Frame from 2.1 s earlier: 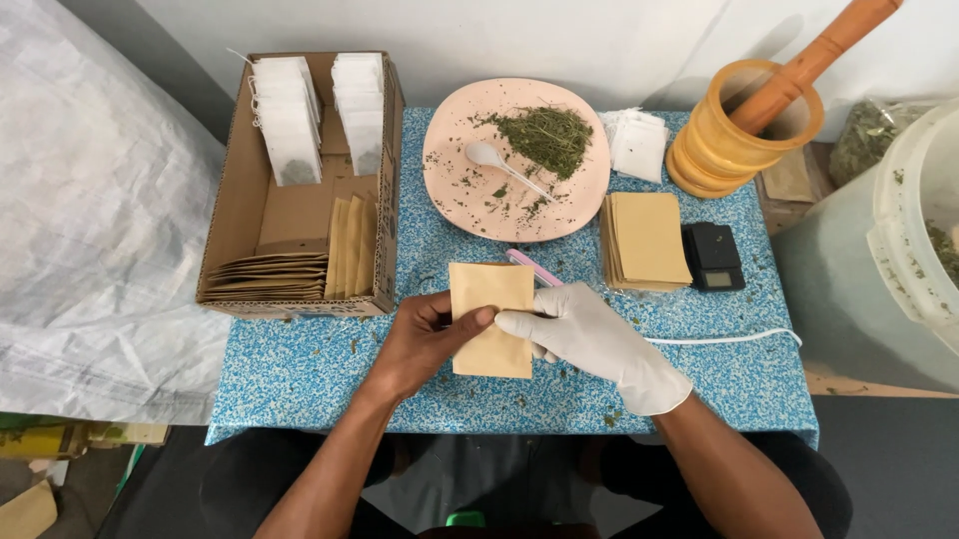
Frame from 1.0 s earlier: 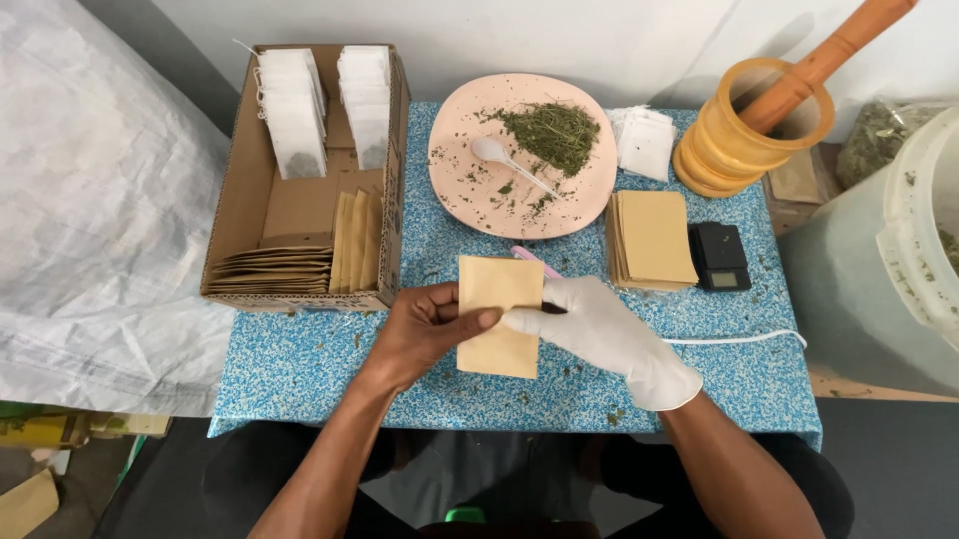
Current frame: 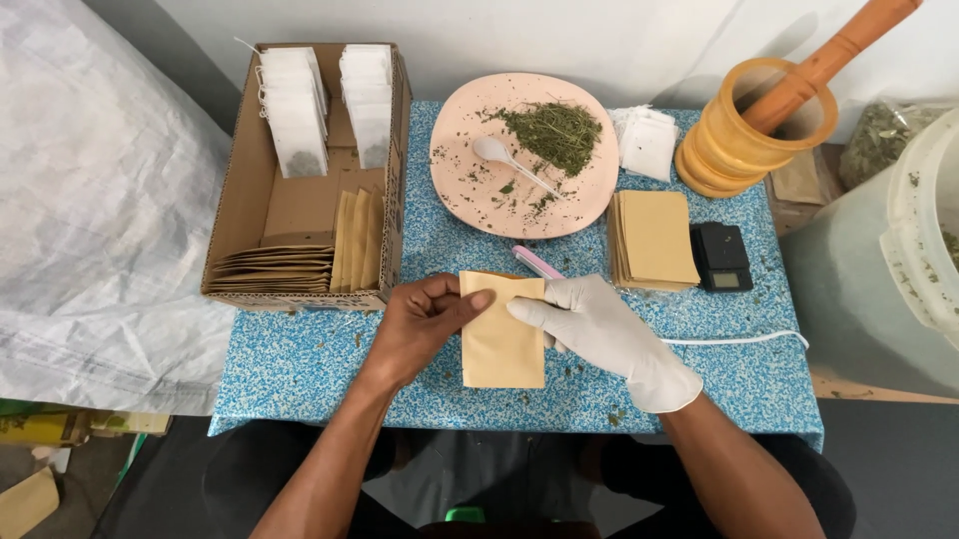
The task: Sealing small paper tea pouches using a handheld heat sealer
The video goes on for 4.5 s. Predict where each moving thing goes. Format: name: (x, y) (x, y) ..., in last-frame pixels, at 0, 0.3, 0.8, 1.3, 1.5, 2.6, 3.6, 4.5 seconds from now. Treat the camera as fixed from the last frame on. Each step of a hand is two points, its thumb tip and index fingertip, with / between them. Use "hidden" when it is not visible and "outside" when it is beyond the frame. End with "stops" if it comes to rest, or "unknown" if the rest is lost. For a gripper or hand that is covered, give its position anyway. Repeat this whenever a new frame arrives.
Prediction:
brown paper tea pouch: (502, 329) (502, 336) (503, 342) (505, 348) (506, 353) (484, 281) (509, 302) (511, 308)
left hand: (470, 299)/(473, 308) (473, 303)/(473, 315) (476, 300)/(480, 307) (476, 296)/(486, 293) (481, 298)/(490, 297) (462, 277)/(470, 285) (492, 294)/(495, 297) (493, 300)/(498, 303)
right hand: (512, 298)/(555, 334) (515, 292)/(549, 326) (520, 284)/(540, 315) (525, 273)/(531, 299) (527, 268)/(528, 291) (540, 324)/(570, 277) (537, 310)/(545, 250) (545, 299)/(534, 259)

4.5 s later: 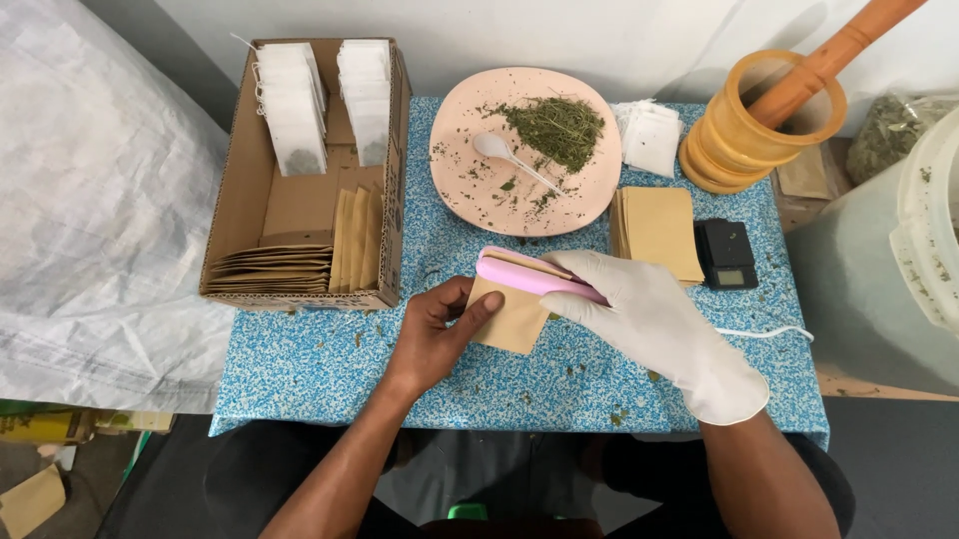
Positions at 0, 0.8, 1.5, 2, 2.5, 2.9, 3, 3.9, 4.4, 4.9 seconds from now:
left hand: (494, 300)/(499, 303) (490, 301)/(485, 250) (511, 293)/(514, 254) (512, 295)/(520, 266) (521, 295)/(521, 275) (523, 296)/(528, 268) (523, 295)/(528, 267) (519, 301)/(522, 269) (522, 300)/(523, 254) (506, 291)/(519, 301)

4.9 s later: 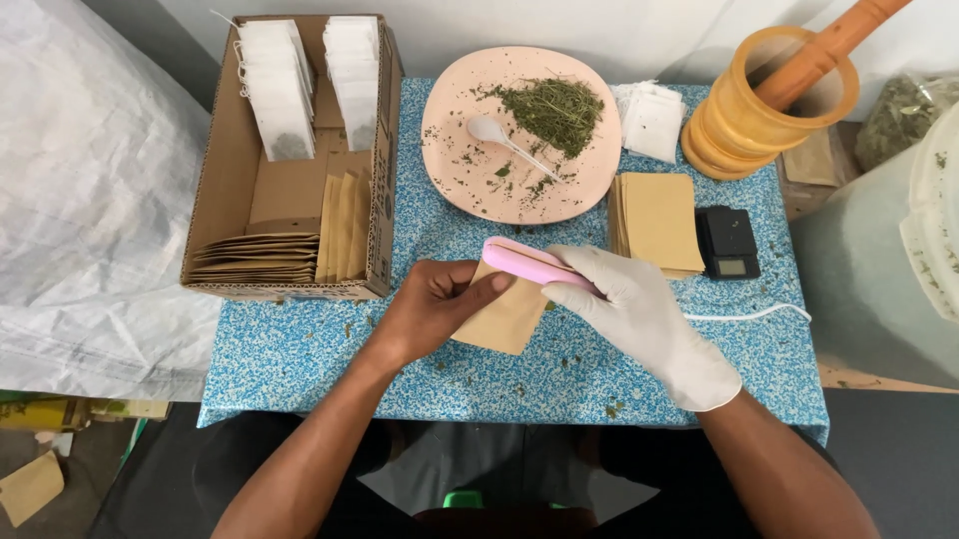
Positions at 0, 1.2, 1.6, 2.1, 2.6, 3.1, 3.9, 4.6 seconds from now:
left hand: (498, 282)/(511, 291) (494, 279)/(505, 278) (507, 289)/(518, 287) (504, 288)/(518, 285) (515, 313)/(518, 308) (510, 308)/(511, 317) (502, 296)/(503, 319) (502, 294)/(503, 322)

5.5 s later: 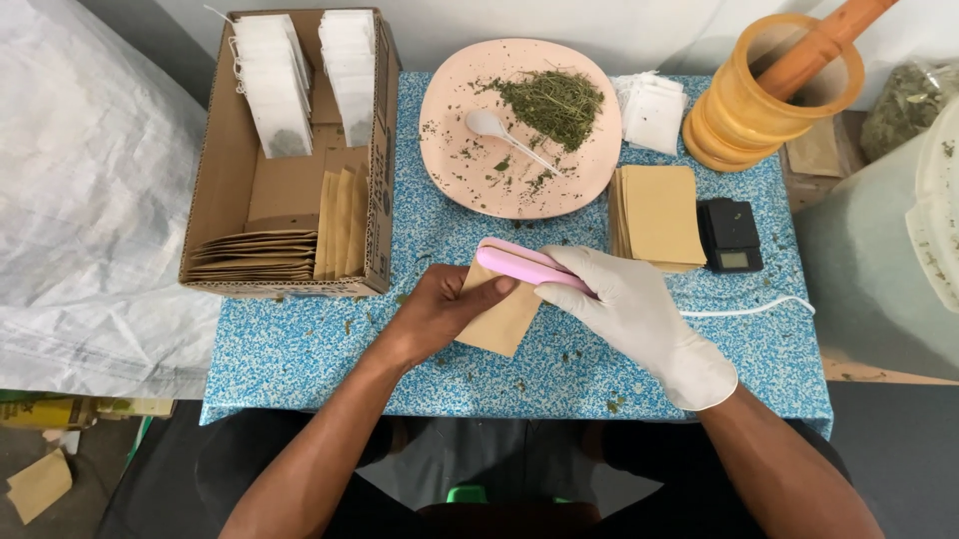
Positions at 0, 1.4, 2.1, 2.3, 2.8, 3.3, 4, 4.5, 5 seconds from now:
left hand: (510, 281)/(514, 312) (518, 286)/(522, 312) (513, 314)/(518, 313) (510, 308)/(515, 310) (512, 292)/(518, 310) stops

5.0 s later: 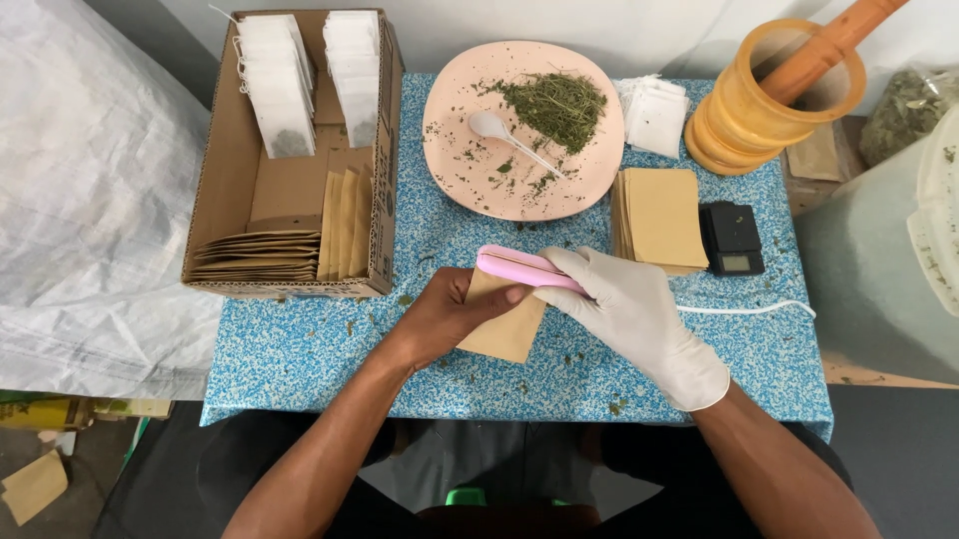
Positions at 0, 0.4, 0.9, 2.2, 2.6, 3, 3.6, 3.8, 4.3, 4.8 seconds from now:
brown paper tea pouch: (503, 311) (504, 311) (504, 310) (503, 311) (503, 312) (502, 312) (498, 299) (495, 294) (462, 264) (454, 263)
pink handheld heat sealer: (539, 273) (539, 273) (538, 272) (538, 273) (537, 273) (538, 273) (544, 263) (565, 243) (573, 243) (554, 273)
left hand: (518, 297)/(527, 303) (517, 297)/(526, 303) (518, 296)/(528, 302) (519, 296)/(529, 303) (518, 297)/(528, 304) (516, 299)/(526, 304) (511, 291)/(516, 303) (513, 285)/(514, 301) (457, 236)/(471, 272) (433, 234)/(454, 283)
right hand: (540, 289)/(538, 258) (538, 288)/(538, 259) (538, 287)/(537, 258) (541, 288)/(540, 259) (540, 289)/(538, 257) (538, 289)/(538, 256) (541, 281)/(538, 234) (563, 257)/(563, 206) (562, 257)/(570, 212) (542, 297)/(556, 247)

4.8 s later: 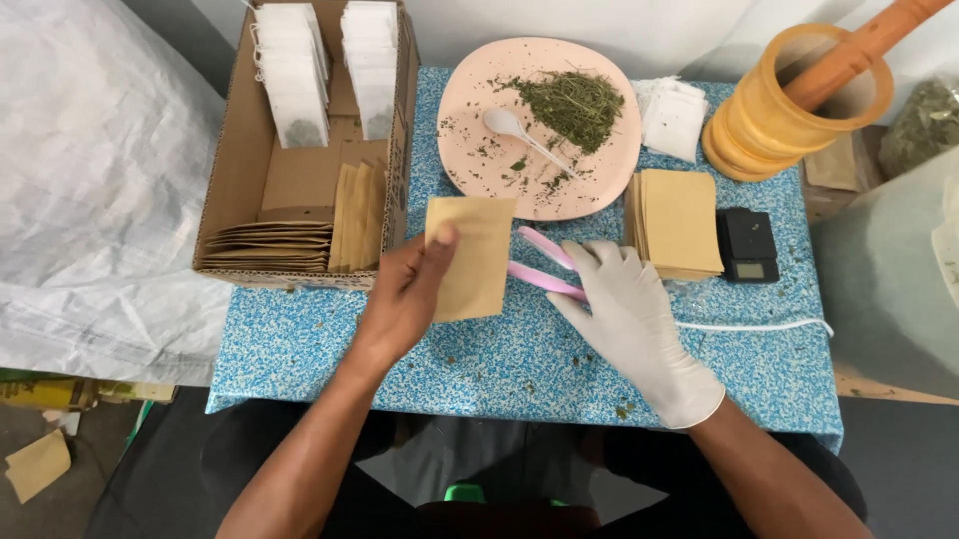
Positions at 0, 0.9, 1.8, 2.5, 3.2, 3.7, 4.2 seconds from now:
brown paper tea pouch: (468, 259) (331, 198) (353, 197) (349, 203) (347, 205) (341, 219) (341, 219)
left hand: (447, 230)/(467, 280) (307, 161)/(316, 184) (368, 220)/(375, 174) (374, 216)/(380, 183) (376, 217)/(382, 197) (299, 150)/(312, 130) (338, 111)/(334, 123)
right hand: (553, 297)/(568, 247) (541, 304)/(556, 254) (541, 303)/(554, 254) (542, 302)/(554, 250) (541, 301)/(554, 246) (534, 301)/(555, 244) (529, 295)/(559, 246)

